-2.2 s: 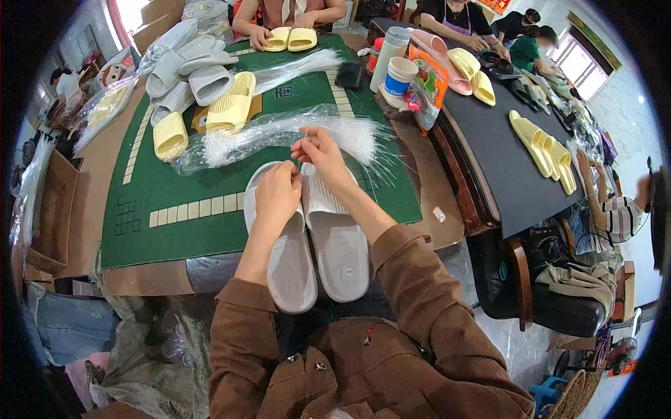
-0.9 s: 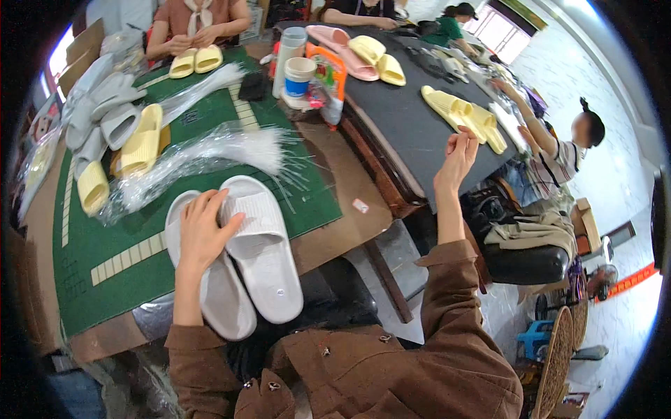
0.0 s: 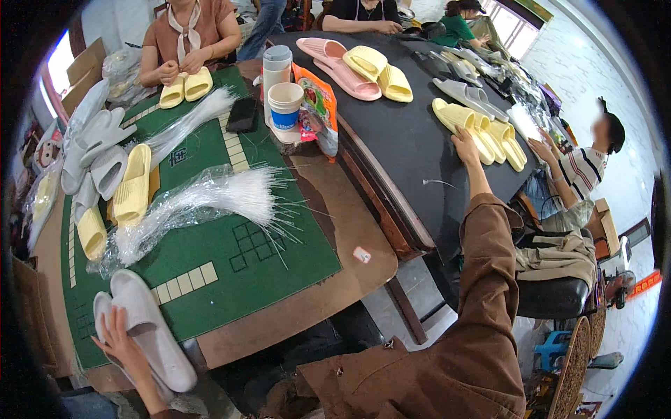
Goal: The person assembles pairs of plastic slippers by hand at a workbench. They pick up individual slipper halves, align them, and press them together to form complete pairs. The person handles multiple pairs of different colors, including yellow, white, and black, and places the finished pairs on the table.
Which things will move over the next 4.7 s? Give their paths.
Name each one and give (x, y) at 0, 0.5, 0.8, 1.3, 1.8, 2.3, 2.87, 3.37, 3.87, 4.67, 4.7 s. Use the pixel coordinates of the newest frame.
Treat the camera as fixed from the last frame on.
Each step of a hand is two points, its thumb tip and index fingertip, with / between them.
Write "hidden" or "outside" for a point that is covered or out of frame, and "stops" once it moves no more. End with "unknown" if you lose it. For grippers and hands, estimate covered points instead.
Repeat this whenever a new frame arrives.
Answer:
light gray slipper: (121, 344) (87, 335) (88, 337) (88, 359) (72, 366) (71, 377) (71, 377) (71, 377) hidden hidden hidden
light gray slipper: (151, 329) (112, 326) (113, 322) (104, 329) (74, 328) (72, 348) (72, 348) (72, 348) hidden hidden hidden
yellow slipper: (461, 128) (408, 173) (415, 169) (413, 160) (358, 231) (172, 334) (202, 314) (196, 334) (196, 334) (209, 316) (209, 316)
yellow slipper: (486, 135) (438, 133) (423, 138) (411, 133) (381, 193) (223, 305) (241, 293) (225, 321) (225, 321) (252, 283) (252, 282)
thin clear plastic tie: (440, 183) hidden hidden hidden hidden hidden hidden (199, 288) (259, 281) hidden hidden
left hand: (121, 331)/(118, 310) (90, 326)/(83, 306) (94, 328)/(80, 308) (136, 337)/(125, 325) (96, 337)/(87, 323) (173, 321)/(157, 296) (221, 296)/(202, 270) (203, 314)/(190, 285) (205, 349)/(211, 342) (228, 325)/(216, 307) (225, 321)/(210, 304)
right hand: (452, 133)/(455, 123) (430, 189)/(426, 188) (434, 185)/(432, 184) (429, 146)/(428, 129) (380, 209)/(378, 191) (219, 307)/(213, 281) (260, 252)/(248, 248) (206, 273)/(193, 277) (300, 198)/(298, 178) (239, 275)/(235, 264) (237, 273)/(231, 261)

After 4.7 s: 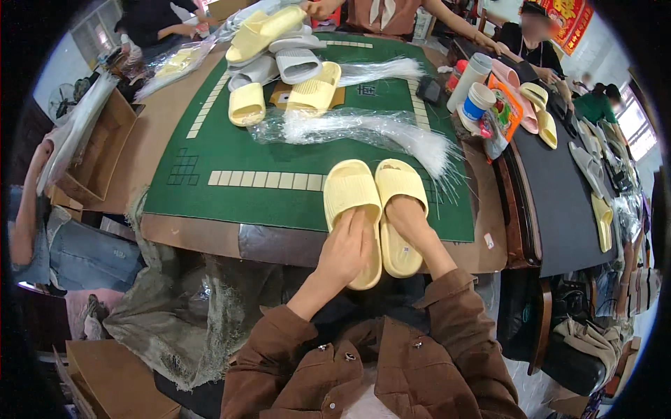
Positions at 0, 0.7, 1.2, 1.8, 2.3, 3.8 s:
yellow slipper: (403, 216) (400, 221) (400, 224) (402, 225) (402, 225) (392, 227)
left hand: (365, 233)/(360, 212) (391, 231)/(362, 204) (389, 227)/(363, 210) (390, 226)/(363, 212) (390, 224)/(363, 208) (373, 230)/(362, 206)
right hand: (389, 203)/(386, 192) (392, 211)/(388, 205) (409, 228)/(398, 218) (357, 167)/(365, 167) (396, 135)/(394, 136) (421, 153)/(414, 157)

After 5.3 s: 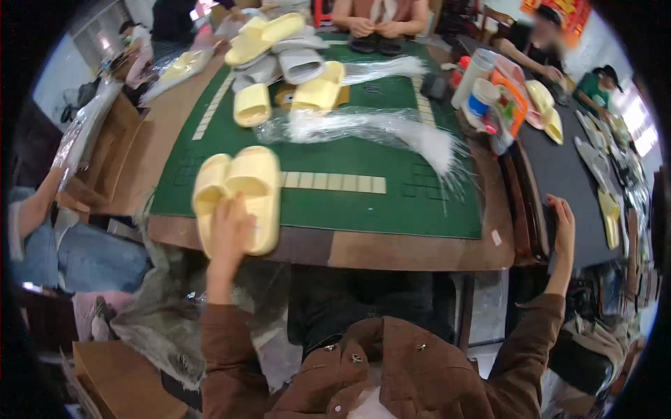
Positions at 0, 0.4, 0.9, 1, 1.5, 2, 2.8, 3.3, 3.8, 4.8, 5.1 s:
yellow slipper: (215, 203) (143, 189) (153, 187) (153, 187) (153, 187) (153, 187) (153, 187) (153, 187) (153, 187) hidden hidden
yellow slipper: (255, 199) (165, 184) (176, 179) (176, 179) (176, 179) (176, 179) (176, 179) (176, 179) (176, 179) hidden hidden
yellow slipper: (540, 96) (540, 96) (540, 96) (540, 96) (540, 96) (533, 165) (367, 227) (353, 213) stops
yellow slipper: (553, 126) (553, 126) (553, 126) (553, 126) (548, 118) (566, 199) (414, 212) (403, 214) stops
thin clear plastic tie: hidden hidden hidden hidden hidden hidden hidden hidden (412, 254) (380, 281) (388, 284)
left hand: (246, 219)/(236, 197) (159, 190)/(153, 183) (274, 202)/(276, 180) (287, 207)/(289, 186) (286, 215)/(288, 197) (321, 223)/(325, 201) (364, 236)/(366, 203) (383, 219)/(387, 189) (351, 250)/(358, 240) (369, 254)/(369, 253) (367, 229)/(358, 224)
right hand: (554, 199)/(547, 199) (553, 195)/(545, 195) (553, 165)/(550, 165) (550, 147)/(550, 144) (547, 129)/(547, 126) (535, 199)/(520, 198) (439, 189)/(434, 174) (399, 205)/(385, 199) (511, 202)/(474, 206) (422, 234)/(421, 225) (413, 245)/(412, 240)

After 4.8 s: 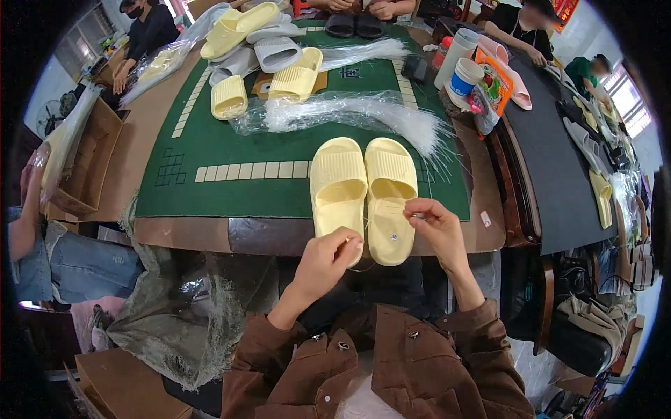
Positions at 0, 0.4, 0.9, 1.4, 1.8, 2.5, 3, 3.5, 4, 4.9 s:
left hand: (356, 241)/(356, 239) (354, 215)/(344, 210) (374, 203)/(350, 189) (377, 192)/(352, 195) (379, 204)/(357, 193) (379, 201)/(359, 197) (381, 202)/(359, 197) (383, 202)/(358, 200) (408, 263)/(421, 230) outside
right hand: (411, 218)/(409, 210) (402, 230)/(401, 225) (381, 204)/(383, 187) (379, 190)/(379, 193) (384, 197)/(385, 193) (346, 141)/(354, 140) (411, 142)/(415, 143) (382, 144)/(385, 144) (385, 147)/(389, 149) (378, 147)/(383, 148)

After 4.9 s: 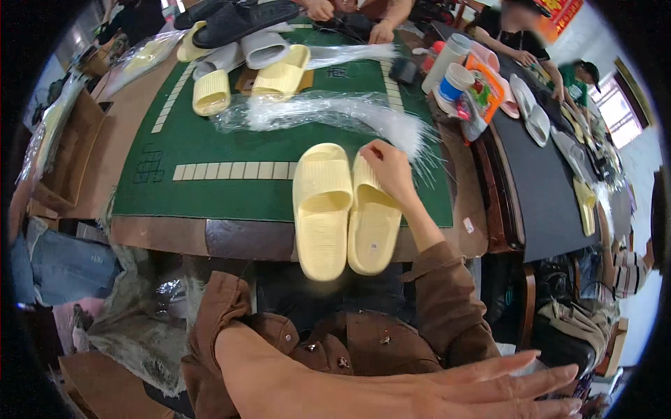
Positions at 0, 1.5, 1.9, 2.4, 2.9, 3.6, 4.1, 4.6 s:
yellow slipper: (322, 209) (322, 209) (322, 209) (337, 197) (248, 205) (123, 173) (120, 183) (120, 183)
yellow slipper: (374, 212) (374, 212) (374, 212) (382, 206) (303, 205) (143, 166) stops
light gray slipper: (522, 95) (522, 95) (522, 95) (522, 95) (522, 95) (522, 95) (522, 95) (556, 69)
left hand: outside outside/(543, 418) (379, 273)/(386, 236) (364, 235)/(361, 202) (278, 227)/(278, 197) (141, 181)/(136, 166) (231, 208)/(224, 191) (232, 209)/(226, 192)
right hand: (366, 149)/(370, 150) (424, 126)/(415, 129) (554, 173)/(545, 167) (559, 205)/(560, 196) (531, 198)/(535, 193) (537, 175)/(536, 173) (527, 131)/(532, 124) (538, 139)/(538, 140)

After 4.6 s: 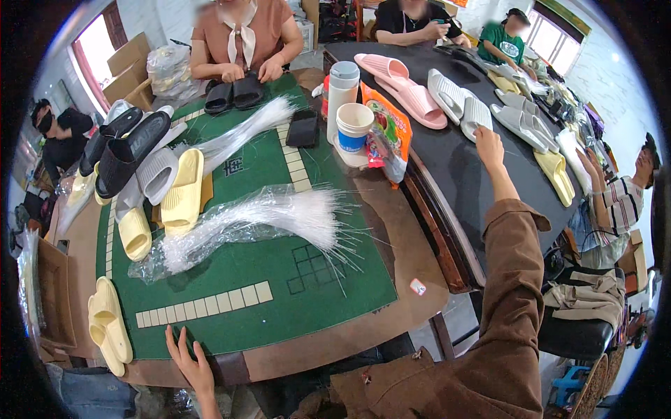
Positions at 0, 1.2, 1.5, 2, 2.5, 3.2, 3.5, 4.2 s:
light gray slipper: (447, 95) (270, 341) (270, 338) (249, 331) (247, 342) stops
light gray slipper: (476, 118) (311, 305) (304, 304) (297, 316) (292, 336) stops
thin clear plastic tie: hidden hidden hidden hidden hidden (341, 363) (339, 346) hidden
left hand: (193, 344)/(182, 330) (267, 350)/(233, 322) (266, 351)/(241, 324) (230, 325)/(221, 301) (286, 389)/(285, 370) (289, 407)/(287, 405) (279, 400)/(274, 395) (283, 368)/(254, 347)
right hand: (477, 130)/(477, 130) (259, 280)/(257, 276) (378, 237)/(375, 224) (323, 307)/(324, 289) (286, 405)/(273, 400) (383, 349)/(374, 326) (374, 318)/(358, 311) (312, 331)/(305, 311)

